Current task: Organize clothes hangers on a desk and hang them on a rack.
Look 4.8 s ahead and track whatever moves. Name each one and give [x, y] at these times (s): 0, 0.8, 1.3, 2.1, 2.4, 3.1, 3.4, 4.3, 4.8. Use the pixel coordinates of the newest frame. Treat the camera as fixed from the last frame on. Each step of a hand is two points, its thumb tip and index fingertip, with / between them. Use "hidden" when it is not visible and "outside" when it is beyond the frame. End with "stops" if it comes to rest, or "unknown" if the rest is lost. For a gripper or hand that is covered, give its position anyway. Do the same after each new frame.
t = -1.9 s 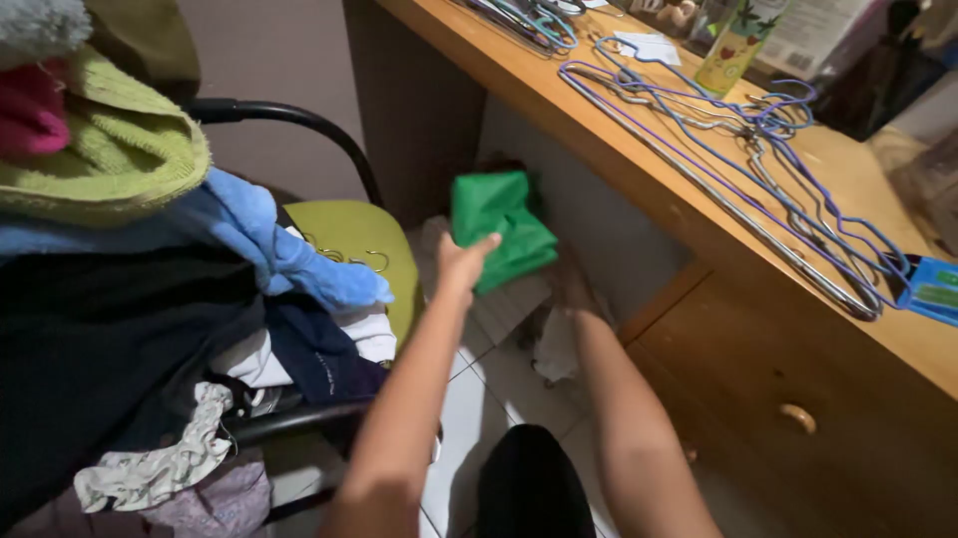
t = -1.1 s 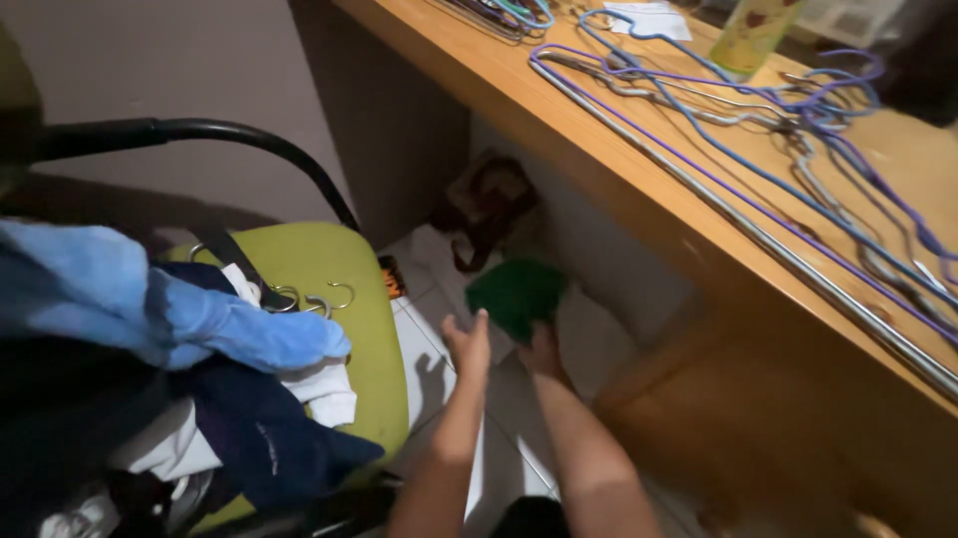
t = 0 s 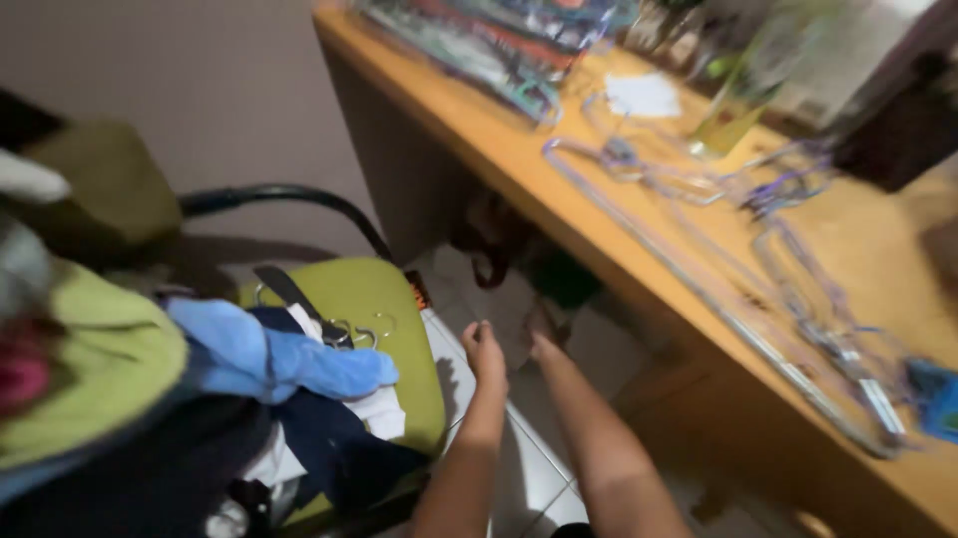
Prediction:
left hand: [482, 318]/[473, 317] [629, 320]/[623, 312] outside unknown
right hand: [544, 291]/[527, 299] [739, 349]/[693, 346] outside unknown

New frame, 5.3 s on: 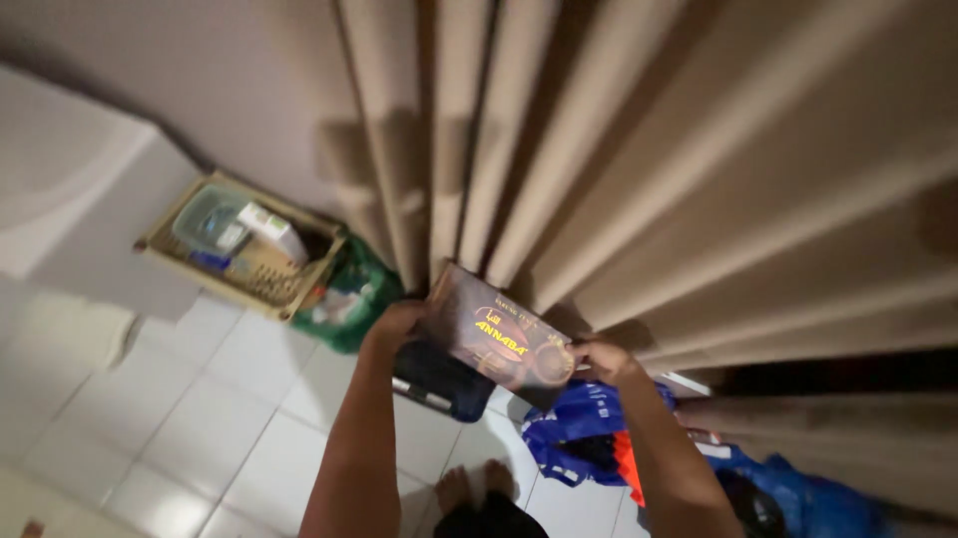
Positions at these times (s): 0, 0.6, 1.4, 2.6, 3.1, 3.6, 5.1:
flat brown Annaba box: [500, 335] [720, 463] outside outside outside outside outside
left hand: [437, 304]/[441, 310] [656, 387]/[651, 380] outside outside outside outside outside
right hand: [564, 351]/[564, 335] [822, 537]/[809, 515] outside outside outside outside outside

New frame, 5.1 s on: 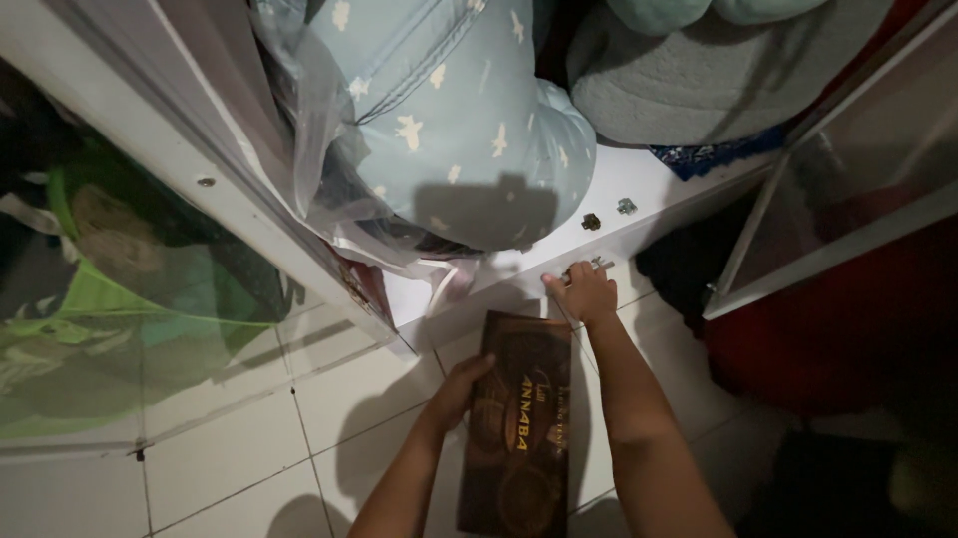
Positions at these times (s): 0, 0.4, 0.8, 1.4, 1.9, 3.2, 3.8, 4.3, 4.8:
flat brown Annaba box: [519, 418] [515, 420] [520, 422] [526, 419] [519, 421] [493, 430] [515, 409] [547, 357] [551, 327]
white wardrobe drawer: [576, 263] [577, 263] [582, 264] [579, 264] [572, 272] [576, 374] stops
left hand: [491, 356]/[506, 362] [489, 357]/[503, 362] [490, 361]/[504, 367] [496, 356]/[510, 359] [490, 359]/[503, 366] [481, 348]/[497, 389] [494, 330]/[518, 346] [487, 328]/[501, 333] [488, 329]/[509, 328]
right hand: [543, 278]/[570, 279] [542, 270]/[570, 285] [545, 269]/[572, 287] [548, 263]/[570, 285] [548, 270]/[580, 289] [584, 342]/[608, 375] [570, 330]/[567, 341] [630, 320]/[627, 330] [577, 338]/[594, 326]

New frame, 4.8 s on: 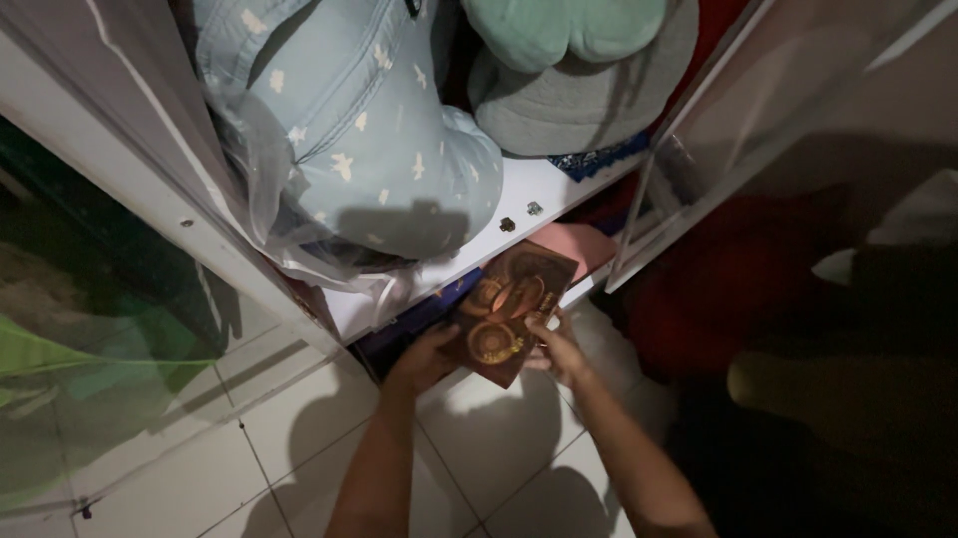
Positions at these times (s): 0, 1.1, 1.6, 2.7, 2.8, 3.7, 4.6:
flat brown Annaba box: [509, 311] [539, 260] [552, 248] [540, 234] [545, 229] hidden hidden
white wardrobe drawer: [566, 305] [566, 305] [566, 305] [566, 305] [566, 305] [514, 269] [487, 248]
left hand: [454, 323]/[472, 320] [462, 328]/[471, 336] [467, 323]/[479, 336] [470, 325]/[480, 338] [469, 327]/[480, 333] [474, 328]/[480, 335] [464, 316]/[436, 298]
right hand: [533, 316]/[546, 305] [566, 259]/[586, 248] [576, 247]/[587, 247] [533, 256]/[544, 241] [534, 262]/[541, 255] [535, 276]/[560, 265] [502, 255]/[508, 236]

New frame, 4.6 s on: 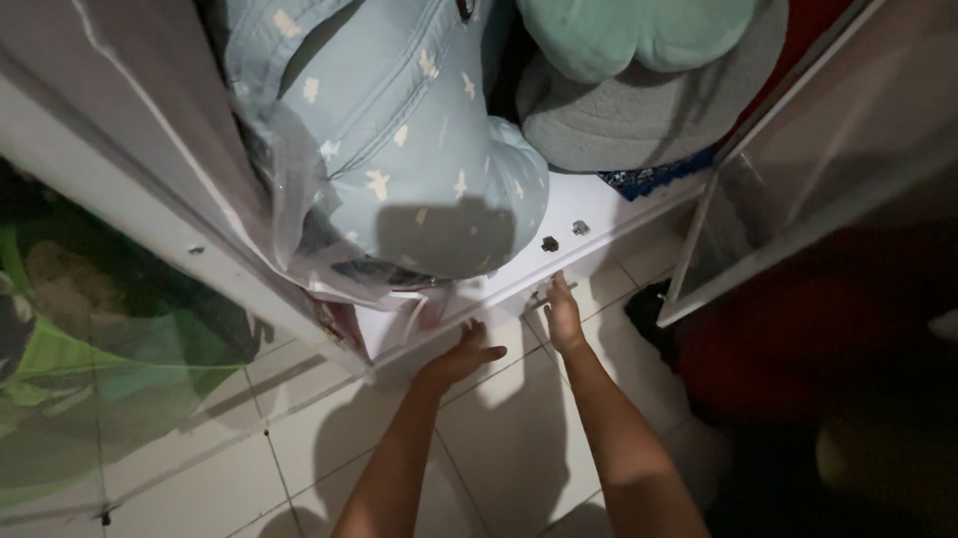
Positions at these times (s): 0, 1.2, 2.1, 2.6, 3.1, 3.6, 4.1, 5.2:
right hand: [551, 285]/[558, 265] [556, 297]/[554, 297] outside/[48, 320] unknown

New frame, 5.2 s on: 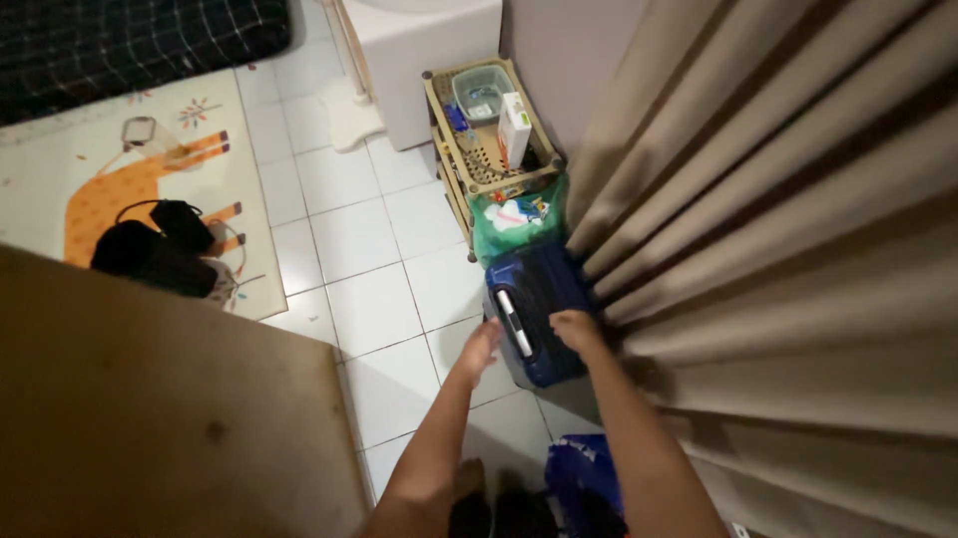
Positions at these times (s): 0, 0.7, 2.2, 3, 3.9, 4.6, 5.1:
dark blue hard-shell suitcase: [542, 317] [562, 328] [567, 343] [531, 385] [506, 427] [542, 501] outside
left hand: [495, 318]/[498, 321] [502, 309]/[508, 315] [508, 329]/[514, 335] [427, 390]/[429, 379] [405, 393]/[391, 369] [435, 485]/[417, 455] outside
right hand: [550, 316]/[550, 319] [544, 325]/[558, 317] [554, 336]/[565, 338] [510, 358]/[525, 370] [487, 357]/[511, 356] [503, 456]/[526, 466] outside

